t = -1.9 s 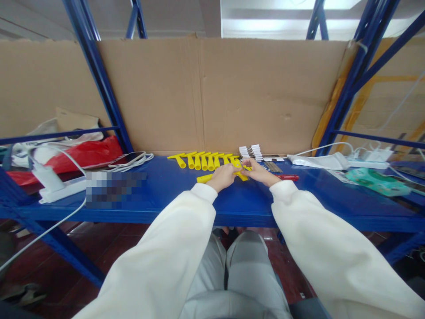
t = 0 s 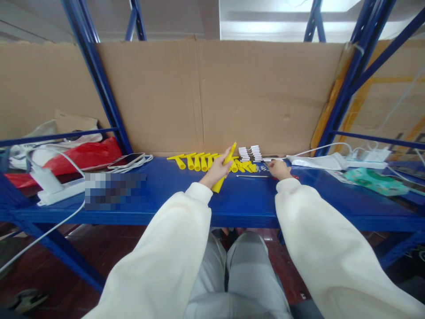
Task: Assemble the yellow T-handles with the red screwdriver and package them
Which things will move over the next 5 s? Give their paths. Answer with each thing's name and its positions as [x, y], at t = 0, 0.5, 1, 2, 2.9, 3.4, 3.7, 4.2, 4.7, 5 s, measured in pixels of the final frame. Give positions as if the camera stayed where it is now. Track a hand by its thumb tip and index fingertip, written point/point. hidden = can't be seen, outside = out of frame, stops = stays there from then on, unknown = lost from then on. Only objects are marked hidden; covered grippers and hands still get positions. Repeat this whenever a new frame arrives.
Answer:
yellow T-handle: [224, 167] [228, 176] [229, 179] stops
left hand: [234, 161]/[230, 147] [237, 170]/[234, 154] [238, 175]/[239, 162] stops

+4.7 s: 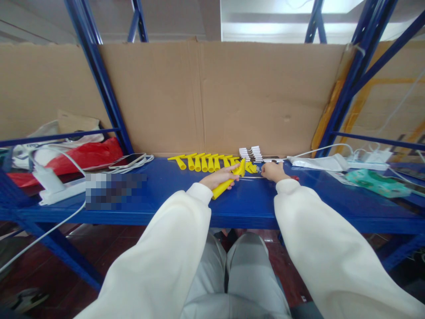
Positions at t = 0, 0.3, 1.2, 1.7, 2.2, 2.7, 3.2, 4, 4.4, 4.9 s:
right hand: [264, 172]/[261, 174] [265, 172]/[262, 173] [261, 170]/[257, 167] [240, 160]/[247, 161] [239, 161]/[246, 160] [239, 163]/[245, 162] [239, 162]/[245, 161] [241, 164]/[244, 164] [242, 163]/[246, 165] [241, 165]/[243, 167]

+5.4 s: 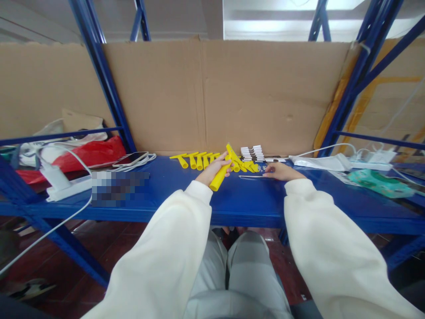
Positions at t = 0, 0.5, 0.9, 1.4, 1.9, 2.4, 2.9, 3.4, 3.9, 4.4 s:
red screwdriver: [267, 176] [273, 177] [276, 177] [277, 173] [274, 167] [268, 167] [269, 167] stops
left hand: [231, 162]/[230, 151] [229, 163]/[226, 152] [230, 162]/[227, 153] [228, 165]/[226, 154] [228, 167]/[224, 157] [229, 169]/[225, 159] stops
right hand: [260, 175]/[266, 174] [268, 180]/[273, 177] [277, 181]/[277, 180] [279, 178]/[278, 174] [275, 170]/[276, 167] [268, 169]/[269, 166] [268, 169]/[270, 167] [268, 170]/[269, 167] [268, 170]/[271, 167] [270, 171]/[271, 171]

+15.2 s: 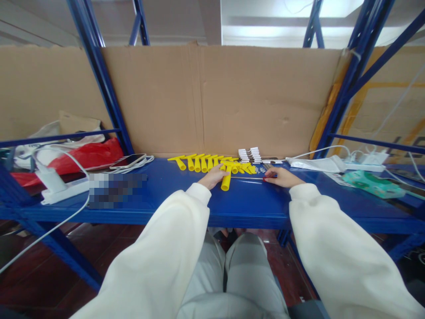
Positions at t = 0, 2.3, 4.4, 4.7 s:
yellow T-handle: [227, 177] [228, 174] [227, 168] [218, 162]
red screwdriver: [266, 179] [257, 173] stops
left hand: [231, 173]/[223, 162] [222, 165]/[229, 164] [229, 166]/[227, 169] [221, 161]/[218, 161]
right hand: [263, 179]/[263, 177] [279, 162]/[279, 161] [248, 156]/[253, 154] [244, 159]/[247, 157]

